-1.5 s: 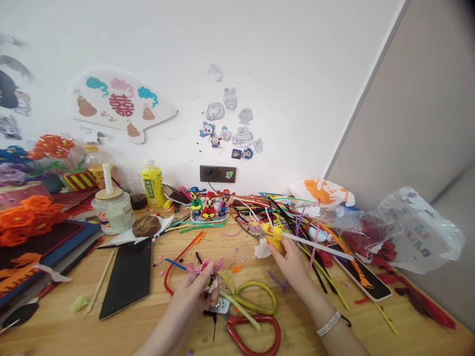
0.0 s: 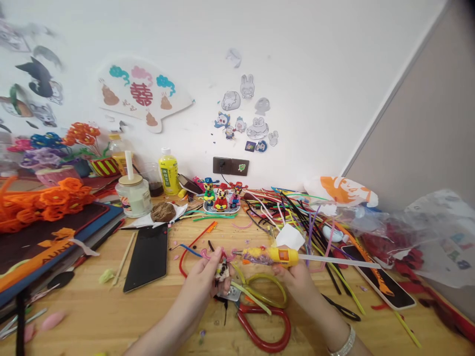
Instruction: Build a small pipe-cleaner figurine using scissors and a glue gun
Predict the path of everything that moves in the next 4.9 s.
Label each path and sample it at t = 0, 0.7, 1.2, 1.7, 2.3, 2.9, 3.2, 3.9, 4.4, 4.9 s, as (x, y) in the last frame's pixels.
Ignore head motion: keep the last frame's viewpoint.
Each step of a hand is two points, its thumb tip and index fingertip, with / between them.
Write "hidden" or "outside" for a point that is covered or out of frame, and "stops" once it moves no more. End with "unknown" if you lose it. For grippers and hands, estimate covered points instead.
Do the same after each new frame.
pink pipe-cleaner figurine: (221, 266) (220, 264) (222, 268) (218, 263) (215, 262) (222, 269) (225, 274) (229, 276) (230, 276) (231, 273)
pale yellow pipe cleaner: (252, 298) (252, 298) (252, 298) (252, 298) (237, 288) (255, 257) (251, 266) (249, 269) stops
left hand: (227, 248)/(230, 265) (225, 247)/(227, 261) (228, 249)/(232, 262) (223, 245)/(225, 262) (222, 244)/(223, 256) (231, 253)/(230, 265) (235, 258)/(237, 272) (237, 265)/(237, 278) (239, 270)/(239, 282) (245, 273)/(242, 280)
right hand: (272, 264)/(267, 258) (273, 262)/(269, 258) (272, 263)/(267, 258) (270, 264)/(269, 258) (247, 282)/(248, 279) (266, 259)/(260, 262) (257, 267)/(255, 271) (254, 270)/(252, 277) stops

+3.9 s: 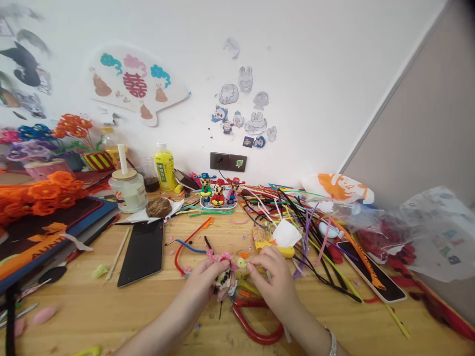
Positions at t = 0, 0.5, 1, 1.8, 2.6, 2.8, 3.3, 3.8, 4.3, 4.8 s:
pink pipe-cleaner figurine: (223, 271) (225, 271) (226, 268) (228, 269) (219, 257) (212, 252) (214, 250) (219, 257) stops
pale yellow pipe cleaner: (243, 264) (245, 266) (245, 266) (247, 267) (249, 254) (253, 247) (256, 254) (247, 262) (243, 268) (240, 265)
small yellow lighter with metal tip: hidden hidden hidden hidden hidden hidden (266, 214) (259, 251) (251, 260) (250, 260)
left hand: (232, 260)/(231, 273) (234, 265)/(234, 276) (240, 267)/(237, 275) (241, 269)/(241, 269) (235, 261)/(228, 258) (233, 254)/(224, 250) (229, 251)/(227, 251) (232, 256)/(228, 255) (230, 250)/(227, 258) (230, 249)/(227, 256)
right hand: (249, 265)/(247, 272) (249, 265)/(248, 273) (249, 264)/(249, 272) (248, 265)/(250, 273) (259, 255)/(258, 260) (276, 234)/(275, 241) (266, 219)/(268, 220) (257, 251)/(258, 251) (252, 264)/(250, 265) (250, 266)/(249, 261)

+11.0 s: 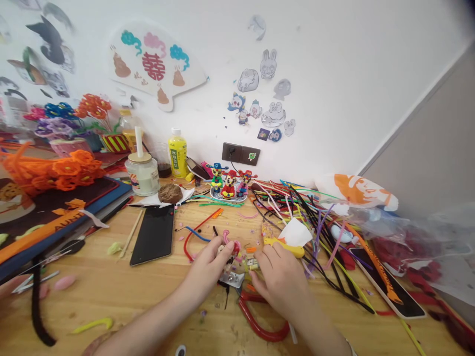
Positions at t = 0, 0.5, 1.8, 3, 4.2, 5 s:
pink pipe-cleaner figurine: (229, 251) (225, 244) (236, 258) stops
pale yellow pipe cleaner: (246, 267) (257, 251) (253, 259) (253, 264) stops
small yellow lighter with metal tip: (252, 262) (271, 241) (249, 240) stops
left hand: (235, 241)/(234, 249) (232, 234)/(231, 242) (250, 266)/(249, 252) (250, 271)/(250, 256) (248, 270)/(249, 259) (251, 270)/(254, 258)
right hand: (255, 268)/(255, 261) (270, 246)/(271, 239) (257, 256)/(254, 255) (258, 259)/(256, 263) stops

